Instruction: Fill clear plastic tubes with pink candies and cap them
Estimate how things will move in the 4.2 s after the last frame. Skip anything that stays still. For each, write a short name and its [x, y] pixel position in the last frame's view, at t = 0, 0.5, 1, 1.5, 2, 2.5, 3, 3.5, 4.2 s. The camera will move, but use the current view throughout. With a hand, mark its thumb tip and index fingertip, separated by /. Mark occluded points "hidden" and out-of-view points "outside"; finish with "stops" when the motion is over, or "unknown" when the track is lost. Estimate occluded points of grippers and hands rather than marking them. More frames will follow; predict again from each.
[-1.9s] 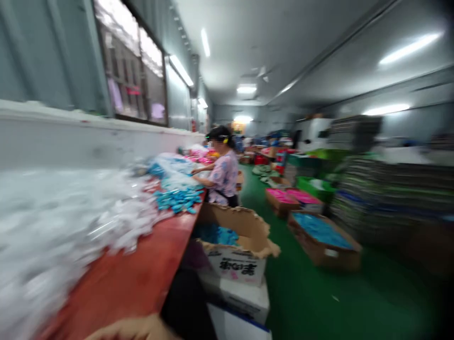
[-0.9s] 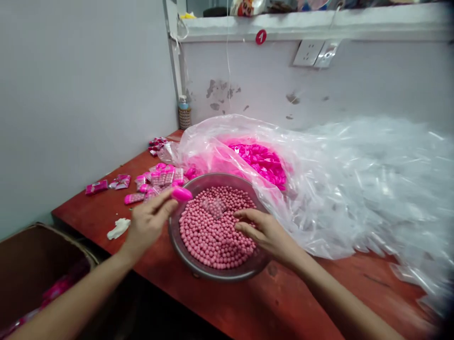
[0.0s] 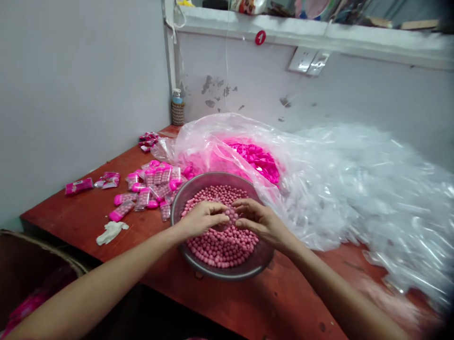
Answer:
clear tube of pink candies: [230, 216] [240, 226] [232, 211] [228, 205] [230, 210] [227, 223] [226, 213] [228, 217] [200, 175]
pink plastic cap: hidden hidden hidden hidden [237, 203] [235, 220] [239, 211] [240, 214] [207, 168]
left hand: [230, 217]/[238, 215] [241, 229]/[247, 225] [234, 211]/[235, 204] [222, 192]/[234, 197] [233, 214]/[240, 212] [233, 221]/[237, 225] [232, 211]/[238, 205] [233, 216]/[241, 207] [204, 174]/[206, 166]
right hand: [237, 222]/[234, 209] [243, 237]/[241, 231] [275, 178]/[271, 175] [261, 164]/[261, 167] [243, 208]/[234, 199] [240, 226]/[229, 211] [255, 213]/[246, 205] [247, 207]/[237, 203] [233, 185]/[226, 187]

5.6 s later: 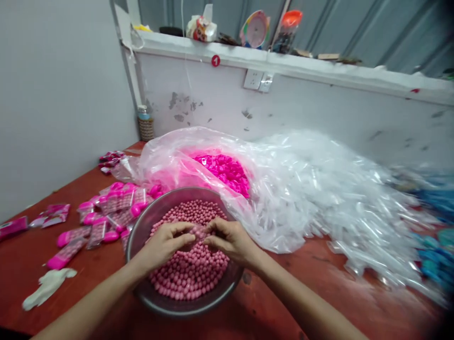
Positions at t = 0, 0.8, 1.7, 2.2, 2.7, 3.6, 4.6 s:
clear tube of pink candies: [198, 234] [192, 230] [182, 222] [185, 226] [185, 234] [178, 231] hidden
pink plastic cap: hidden hidden [191, 209] [187, 212] [189, 222] [182, 217] hidden
left hand: [196, 235]/[201, 234] [193, 228]/[197, 222] [182, 218]/[188, 213] [187, 227]/[195, 220] [191, 232]/[198, 230] [181, 222]/[184, 223] [144, 200]/[149, 192]
right hand: [205, 241]/[203, 238] [236, 176]/[234, 175] [194, 221]/[192, 212] [198, 222]/[191, 214] [200, 235]/[186, 220] [180, 238]/[183, 206] [175, 231]/[171, 219]

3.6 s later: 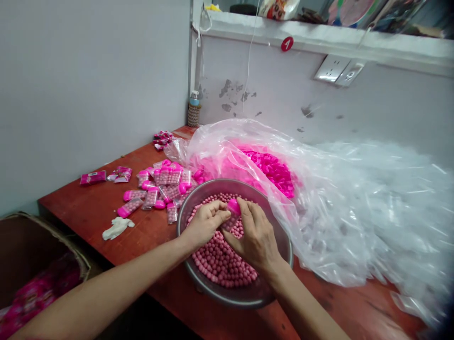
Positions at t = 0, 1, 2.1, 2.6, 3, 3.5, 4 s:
clear tube of pink candies: hidden [214, 207] [234, 217] [234, 220] [235, 217] [235, 222] [231, 232]
pink plastic cap: hidden hidden hidden hidden hidden [246, 217] [245, 231]
left hand: [234, 212]/[235, 213] [200, 181]/[202, 174] [237, 218]/[239, 212] [238, 217]/[238, 212] [239, 217]/[240, 211] [242, 223]/[250, 222] [239, 232]/[244, 235]
right hand: [227, 226]/[237, 196] [214, 216]/[211, 204] [266, 231]/[263, 221] [289, 184]/[290, 188] [289, 183]/[293, 185] [244, 226]/[251, 220] [242, 235]/[251, 238]

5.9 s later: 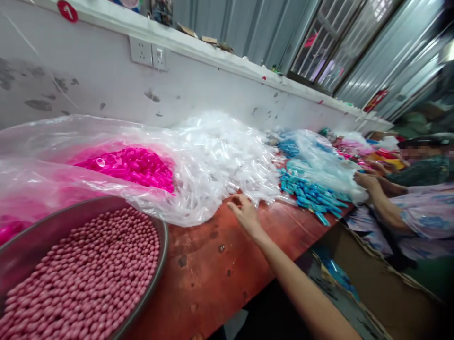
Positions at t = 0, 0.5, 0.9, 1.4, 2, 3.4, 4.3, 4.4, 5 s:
bunch of clear plastic tubes: hidden [249, 195] [238, 222] [256, 256] [225, 265] [228, 258] [227, 274] [230, 266] [217, 270]
right hand: [228, 204]/[229, 198] [251, 200]/[250, 194] [241, 226]/[239, 226] [251, 258]/[255, 264] [231, 247]/[226, 254] [244, 271]/[236, 247] [227, 312]/[226, 257] [226, 298]/[228, 249] [217, 302]/[214, 252]

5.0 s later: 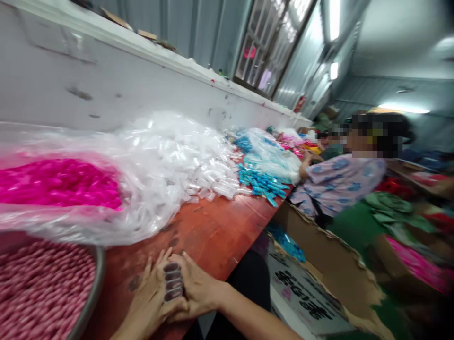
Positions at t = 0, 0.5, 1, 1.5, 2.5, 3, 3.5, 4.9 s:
bunch of clear plastic tubes: [172, 281] [72, 269] outside outside outside outside outside outside
left hand: [183, 297]/[180, 257] outside unknown
right hand: [173, 317]/[167, 263] [46, 315]/outside outside outside outside outside outside outside

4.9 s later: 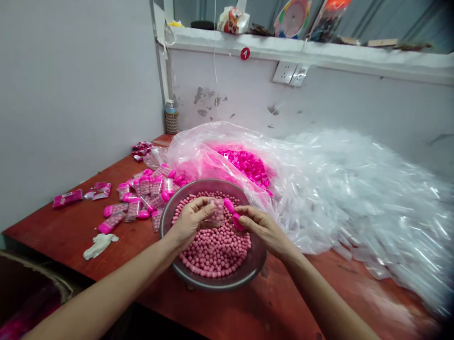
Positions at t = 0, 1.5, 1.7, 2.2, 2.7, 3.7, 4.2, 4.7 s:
clear tube of pink candies: [215, 213] [222, 235] [224, 227] [223, 228] [217, 225] [203, 224] [202, 214] hidden
pink plastic cap: [233, 213] [230, 234] [232, 224] [235, 225] [227, 222] [213, 220] [211, 207] hidden
left hand: [217, 205]/[220, 203] [227, 236]/[234, 230] [230, 227]/[238, 220] [230, 227]/[237, 217] [226, 225]/[235, 214] [207, 219]/[214, 212] [206, 209]/[212, 201] [175, 180]/[175, 169]
right hand: [239, 219]/[231, 213] [234, 238]/[232, 239] [237, 232]/[231, 225] [242, 221]/[236, 219] [230, 220]/[234, 219] [212, 211]/[202, 215] [217, 192]/[198, 207] [219, 216]/[225, 212]

